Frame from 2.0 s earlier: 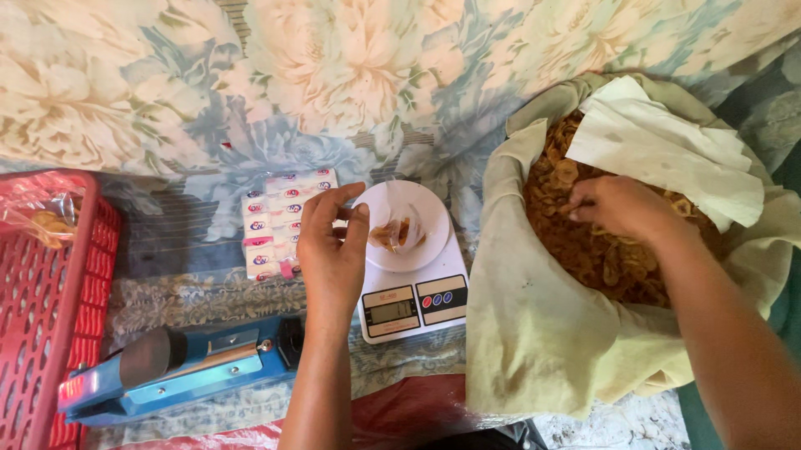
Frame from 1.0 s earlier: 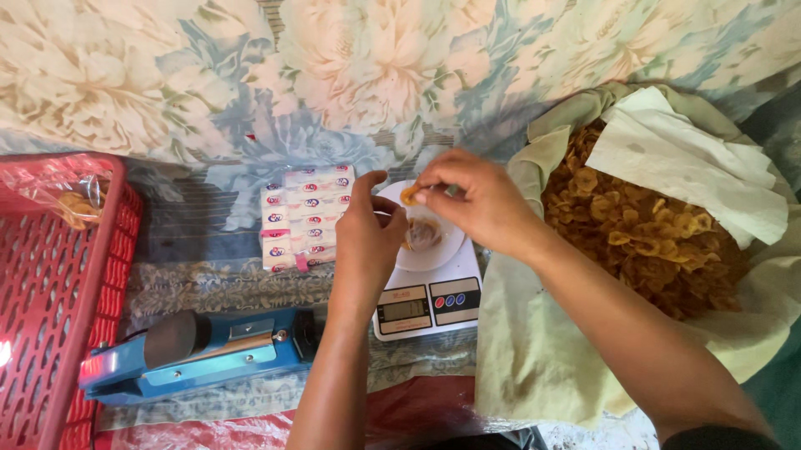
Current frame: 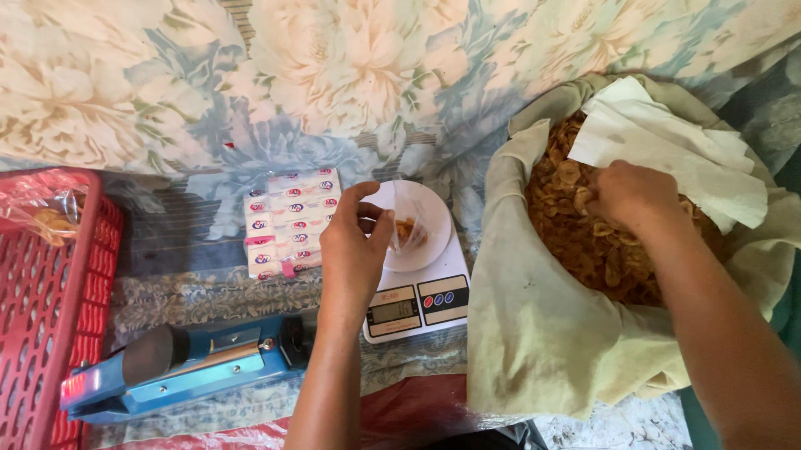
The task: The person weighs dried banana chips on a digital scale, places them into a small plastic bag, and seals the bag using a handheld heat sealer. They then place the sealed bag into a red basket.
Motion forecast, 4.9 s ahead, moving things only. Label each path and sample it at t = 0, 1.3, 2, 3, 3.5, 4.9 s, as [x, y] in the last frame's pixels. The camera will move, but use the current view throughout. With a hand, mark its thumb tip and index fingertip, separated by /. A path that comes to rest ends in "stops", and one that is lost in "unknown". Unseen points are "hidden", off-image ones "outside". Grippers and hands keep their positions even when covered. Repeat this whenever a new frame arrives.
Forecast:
right hand: [591, 210]/[598, 197] [428, 211]/[412, 193] [580, 215]/[583, 192] [420, 216]/[417, 211] [577, 186]/[574, 180] [417, 207]/[401, 191]

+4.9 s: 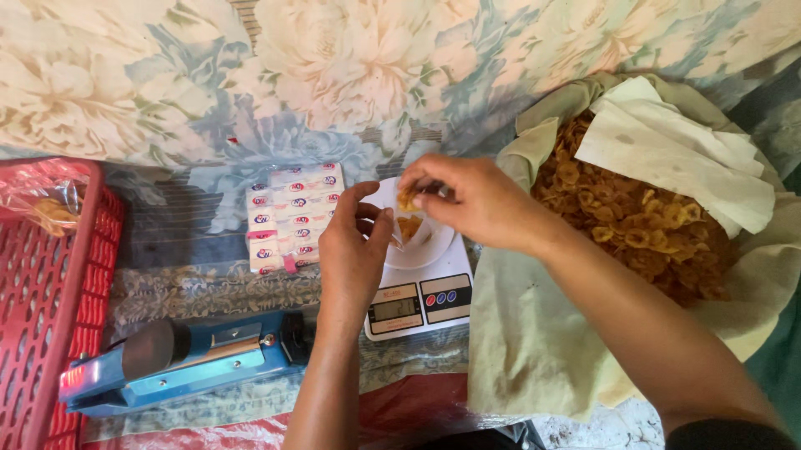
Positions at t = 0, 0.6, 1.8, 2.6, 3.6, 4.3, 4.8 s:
left hand: [387, 215]/[374, 186] [384, 212]/[370, 185] [390, 214]/[371, 185] [358, 195]/[352, 182] [362, 207]/[353, 189] stops
right hand: [421, 202]/[404, 185] [413, 213]/[395, 186] [590, 196]/[592, 188] [615, 211]/[614, 199] [409, 194]/[396, 157] [581, 185]/[582, 178] [607, 201]/[595, 188]

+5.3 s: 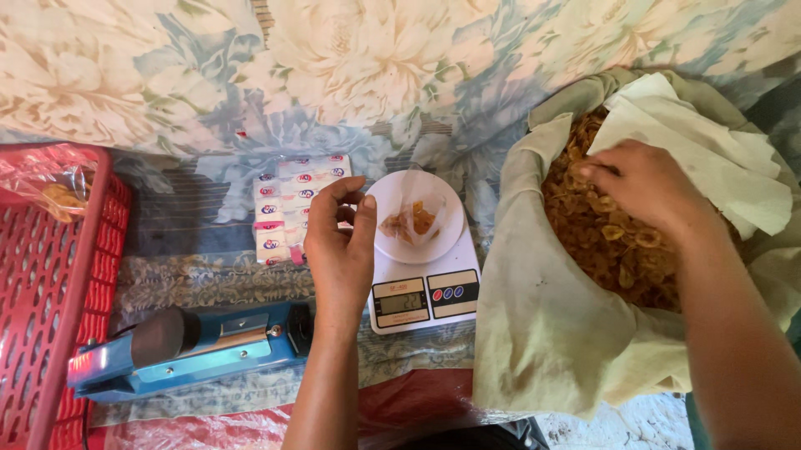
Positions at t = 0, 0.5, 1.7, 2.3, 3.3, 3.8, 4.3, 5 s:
small clear plastic bag of banana chips: [416, 217] [416, 217] [416, 217] [416, 217] [416, 217] [416, 217] [415, 220] [393, 232]
left hand: [369, 203]/[360, 183] [371, 206]/[362, 187] [380, 204]/[370, 183] [379, 207]/[369, 188] [379, 207]/[369, 189] [374, 223]/[384, 185] [395, 227]/[391, 212] [376, 219]/[372, 205]
right hand: [584, 173]/[587, 164] [435, 208]/[424, 196] [614, 209]/[612, 195] [444, 188]/[453, 178] [574, 178]/[578, 171] [568, 195]/[568, 182] [447, 216]/[445, 206] [460, 215]/[455, 185]

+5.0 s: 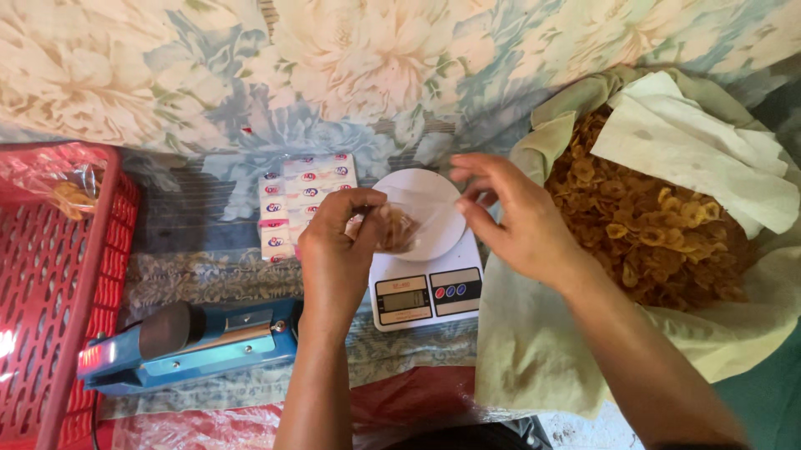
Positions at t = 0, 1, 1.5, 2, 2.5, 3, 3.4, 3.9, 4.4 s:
small clear plastic bag of banana chips: [396, 226] [398, 219] [404, 220] [411, 211] [410, 210] [416, 217] stops
left hand: [378, 213]/[374, 199] [386, 210]/[352, 164] [394, 209]/[366, 167] [417, 227]/[373, 177] [417, 230]/[409, 193] [396, 209]/[395, 196] [389, 203]/[391, 200] [387, 199]/[388, 198] [422, 225]/[410, 200]
right hand: [462, 209]/[457, 179] [459, 306]/[444, 294] [451, 230]/[455, 201] [434, 196]/[439, 192] [438, 216]/[433, 197] [438, 208]/[437, 200] [453, 196]/[449, 192] [436, 219]/[439, 191] [441, 199]/[440, 193]

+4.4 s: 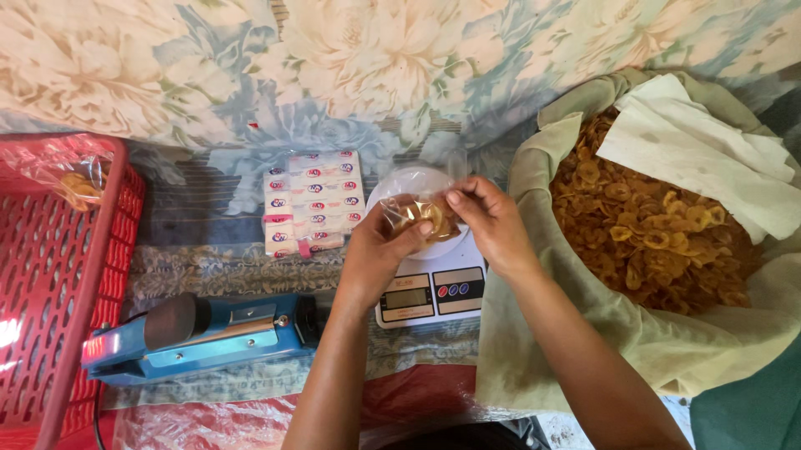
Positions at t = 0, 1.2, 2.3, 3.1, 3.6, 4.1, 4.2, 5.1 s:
small clear plastic bag of banana chips: [423, 212] [422, 216] [423, 234] [404, 254] [342, 303] [243, 298] [232, 297] [208, 317]
left hand: [427, 226]/[416, 202] [404, 206]/[411, 200] [426, 216]/[424, 207] [376, 222]/[373, 216] [290, 323]/[305, 329] [189, 351]/[225, 343] [173, 353]/[207, 346] [171, 351]/[199, 341]
right hand: [446, 201]/[445, 195] [443, 204]/[433, 199] [445, 222]/[437, 217] [438, 223]/[395, 227] [336, 255]/[322, 273] [202, 265]/[219, 278] [182, 268]/[200, 282] [248, 370]/[234, 311]

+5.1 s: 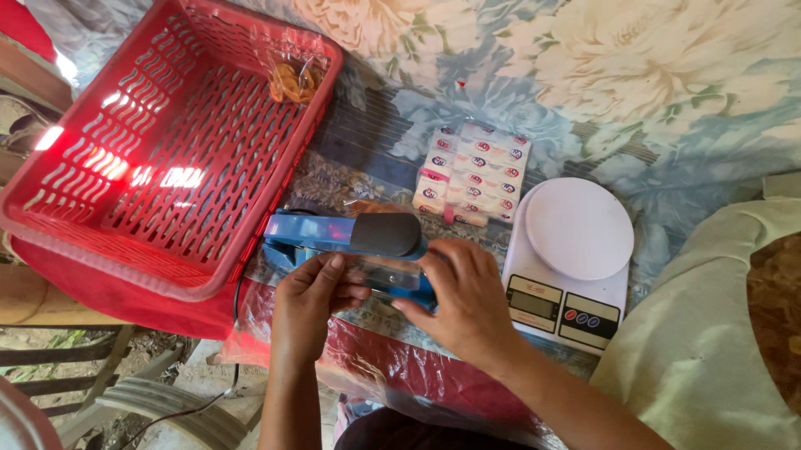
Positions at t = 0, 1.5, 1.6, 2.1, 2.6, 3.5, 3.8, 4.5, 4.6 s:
left hand: [334, 259]/[352, 260] [327, 263]/[338, 265] [330, 265]/[341, 267] [319, 263]/[333, 265] [309, 261]/[327, 267] [350, 279]/[362, 279] stops
right hand: [398, 307]/[417, 250] [412, 296]/[406, 284] [424, 291]/[424, 277] [391, 290]/[392, 278] [391, 299]/[387, 287] [428, 319]/[415, 305] [428, 290]/[426, 264] [412, 305]/[416, 265] [411, 301]/[416, 263]

